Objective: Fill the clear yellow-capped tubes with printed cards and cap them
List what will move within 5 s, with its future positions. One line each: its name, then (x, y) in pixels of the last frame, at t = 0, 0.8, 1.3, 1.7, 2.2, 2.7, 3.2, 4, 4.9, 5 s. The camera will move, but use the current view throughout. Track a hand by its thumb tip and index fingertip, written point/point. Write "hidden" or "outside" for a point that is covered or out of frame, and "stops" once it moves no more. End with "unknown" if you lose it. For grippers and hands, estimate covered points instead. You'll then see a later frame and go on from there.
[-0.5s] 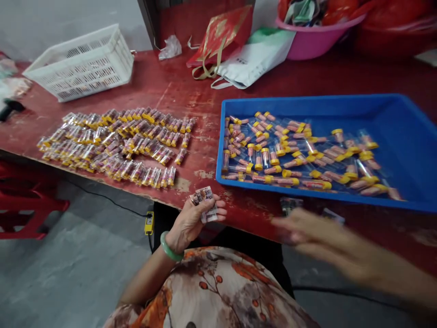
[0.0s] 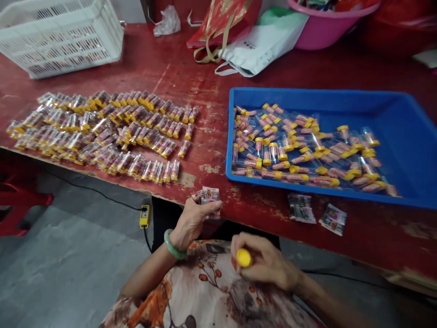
stack of printed cards: (210, 201) (217, 210) (203, 201) (207, 204) (198, 199) (198, 201) (197, 200) (196, 201) (198, 205) (199, 206)
clear yellow-capped tube: (243, 259) (243, 195) (252, 190) (241, 190) (255, 222) (244, 219) (233, 220) (228, 218) (221, 210) (223, 210)
left hand: (224, 202)/(216, 199) (228, 208)/(232, 201) (214, 199)/(213, 193) (223, 203)/(218, 206) (213, 195)/(204, 204) (215, 194)/(208, 200) (213, 196)/(206, 200) (212, 194)/(206, 199) (213, 197)/(212, 206) (216, 200)/(213, 211)
right hand: (242, 266)/(241, 256) (227, 202)/(230, 193) (233, 200)/(238, 191) (227, 199)/(228, 189) (256, 220)/(257, 209) (242, 224)/(254, 223) (231, 227)/(238, 229) (232, 230)/(235, 231) (230, 230)/(229, 221) (230, 226)/(232, 217)

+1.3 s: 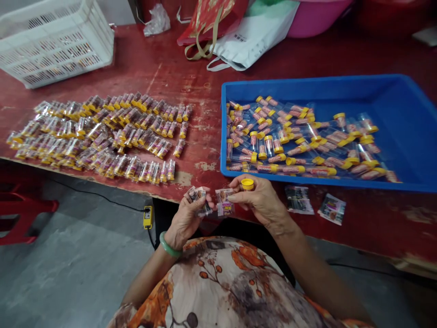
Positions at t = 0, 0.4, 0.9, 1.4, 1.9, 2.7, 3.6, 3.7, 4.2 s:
stack of printed cards: (199, 200) (202, 202) (194, 198) (193, 200) (192, 199) (191, 200) (193, 203) (194, 205) (203, 212)
clear yellow-capped tube: (247, 186) (235, 186) (249, 217) (238, 215) (228, 217) (223, 214) (216, 207) (217, 207) (222, 210)
left hand: (209, 197)/(209, 191) (218, 200)/(213, 204) (208, 193)/(200, 202) (208, 192)/(203, 198) (207, 193)/(202, 199) (206, 192)/(202, 197) (207, 195)/(207, 204) (210, 197)/(209, 208) (219, 209)/(215, 220)
right hand: (228, 197)/(233, 188) (221, 196)/(223, 186) (250, 215)/(251, 204) (237, 220)/(247, 218) (227, 223)/(233, 225) (229, 226)/(230, 227) (226, 227)/(223, 218) (226, 223)/(227, 214) (222, 218)/(228, 209)

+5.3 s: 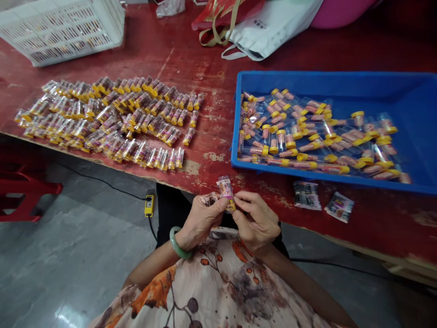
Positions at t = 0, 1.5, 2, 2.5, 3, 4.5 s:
stack of printed cards: (210, 200) (162, 182) (185, 181) (175, 196) (169, 191) (178, 190)
left hand: (228, 198)/(221, 207) (170, 173)/(174, 172) (189, 173)/(193, 174) (179, 187)/(182, 183) (172, 186)/(177, 181) (193, 190)/(191, 187)
right hand: (237, 207)/(232, 202) (188, 83)/(192, 85) (245, 109)/(240, 111) unknown

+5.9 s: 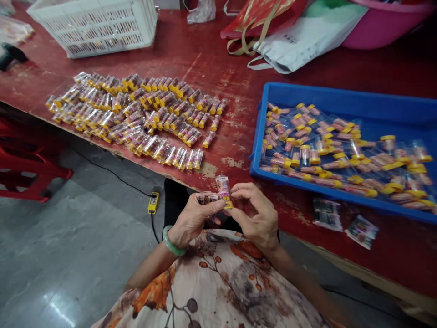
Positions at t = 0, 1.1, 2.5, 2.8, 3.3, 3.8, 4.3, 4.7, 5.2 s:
stack of printed cards: (208, 199) (200, 179) (224, 181) (222, 183) (220, 193) (216, 191) (214, 190) (210, 190) (218, 196)
clear yellow-capped tube: (225, 193) (219, 165) hidden hidden hidden hidden hidden hidden hidden
clear yellow-capped tube: hidden hidden (313, 109) (290, 182) (246, 187) (252, 216) (242, 209) (233, 201) (236, 198)
left hand: (226, 201)/(227, 204) (217, 179)/(217, 179) (238, 179)/(230, 174) (235, 179)/(227, 176) (233, 188)/(229, 184) (228, 184)/(224, 181) (232, 190)/(229, 186) (224, 186)/(223, 185) (237, 195)/(236, 193)
right hand: (230, 205)/(232, 201) (214, 155)/(218, 147) (305, 116)/(307, 112) (292, 177)/(285, 173) (234, 189)/(244, 185) (247, 218)/(251, 211) (235, 210)/(240, 206) (243, 218)/(241, 201) (245, 210)/(243, 204)

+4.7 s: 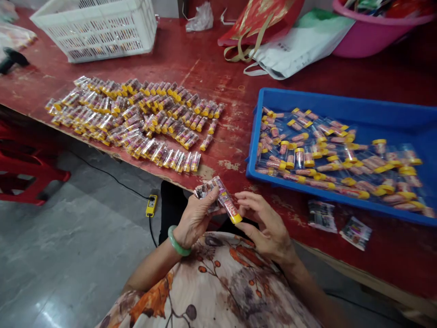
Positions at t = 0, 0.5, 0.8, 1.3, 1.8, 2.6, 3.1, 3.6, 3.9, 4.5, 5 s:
stack of printed cards: (206, 192) (214, 197) (215, 199) (214, 195) (198, 175) (189, 175) (214, 173) (260, 183) (262, 194) (237, 185) (232, 185)
clear yellow-capped tube: (229, 203) (231, 200) (232, 200) (230, 197) (216, 160) hidden hidden hidden hidden hidden hidden
clear yellow-capped tube: hidden hidden hidden hidden hidden hidden hidden (306, 187) (316, 196) (283, 215) (273, 209)
left hand: (219, 188)/(219, 187) (233, 197)/(231, 195) (233, 198)/(232, 197) (232, 195)/(232, 194) (206, 170)/(210, 173) (196, 168)/(200, 173) (229, 172)/(223, 171) (287, 195)/(276, 185) (282, 196)/(271, 191) (254, 183)/(249, 185) (252, 183)/(247, 187)
right hand: (238, 220)/(236, 202) (241, 212)/(238, 205) (241, 212)/(237, 206) (240, 203)/(240, 196) (214, 150)/(217, 145) (251, 91)/(251, 92) (294, 105)/(294, 105) (288, 198)/(291, 190) (300, 201)/(295, 189) (285, 218)/(292, 211) (267, 214)/(286, 208)

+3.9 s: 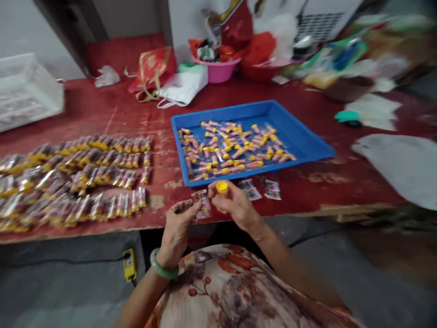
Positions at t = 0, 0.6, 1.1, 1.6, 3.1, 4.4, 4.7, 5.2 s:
stack of printed cards: (193, 206) (175, 208) (171, 210) (167, 214) (178, 220) (137, 233) (138, 228) (152, 214)
clear yellow-capped tube: (222, 190) (209, 215) (202, 214) (184, 211) (191, 210) hidden hidden hidden
left hand: (202, 201)/(200, 199) (183, 200)/(185, 202) (182, 201)/(185, 204) (180, 206)/(181, 204) (194, 219)/(195, 216) (138, 221)/(147, 219) (141, 217)/(150, 217) (159, 205)/(163, 204)
right hand: (214, 199)/(211, 190) (211, 217)/(213, 209) (202, 220)/(207, 210) (192, 227)/(190, 211) (203, 219)/(195, 214) (136, 137)/(141, 139) (155, 132)/(160, 133) (186, 141)/(191, 141)

